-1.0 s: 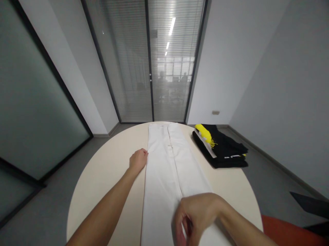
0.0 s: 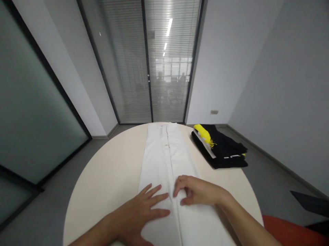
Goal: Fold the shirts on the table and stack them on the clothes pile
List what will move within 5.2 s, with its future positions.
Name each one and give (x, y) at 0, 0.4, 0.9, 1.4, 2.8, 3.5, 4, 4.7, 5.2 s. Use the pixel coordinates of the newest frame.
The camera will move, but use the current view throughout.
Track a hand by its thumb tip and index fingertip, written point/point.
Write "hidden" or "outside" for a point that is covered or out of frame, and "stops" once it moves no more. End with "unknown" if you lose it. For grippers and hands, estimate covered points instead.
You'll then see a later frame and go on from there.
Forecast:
white shirt: (166, 179) (166, 179) (165, 179) (166, 178) (167, 160) (162, 176) (163, 196) (163, 196) (163, 180)
left hand: outside/(170, 213) outside/(179, 239) outside (156, 229)/(160, 222) (150, 162)/(144, 151) (139, 176)/(141, 163) (137, 208)/(140, 195) (139, 187)/(142, 187) (146, 148)/(150, 149)
right hand: (182, 205)/(174, 196) (174, 185)/(171, 168) (173, 171)/(171, 160) (178, 188)/(180, 194) (187, 157)/(188, 143) (162, 225)/(158, 226) (177, 217)/(179, 203) (185, 200)/(173, 186) (181, 149)/(167, 149)

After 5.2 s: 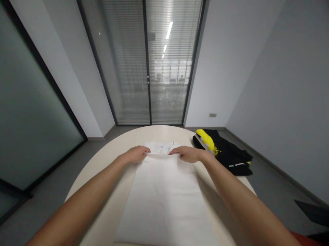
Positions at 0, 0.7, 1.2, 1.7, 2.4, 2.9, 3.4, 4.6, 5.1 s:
white shirt: (164, 190) (163, 177) (164, 178) (164, 172) (163, 182) (165, 184) (161, 185) (176, 171) (226, 133)
left hand: (146, 154)/(150, 155) (143, 146)/(141, 139) (144, 148)/(142, 148) (146, 141)/(144, 141) (132, 172)/(135, 168) (134, 174)/(137, 177) (147, 167)/(148, 162) (154, 180)/(155, 166) (154, 182)/(154, 168)
right hand: (184, 156)/(169, 156) (180, 140)/(180, 137) (181, 145)/(184, 148) (183, 139)/(184, 139) (199, 177)/(198, 175) (192, 177)/(196, 183) (165, 220)/(155, 183) (179, 152)/(181, 151) (220, 112)/(222, 113)

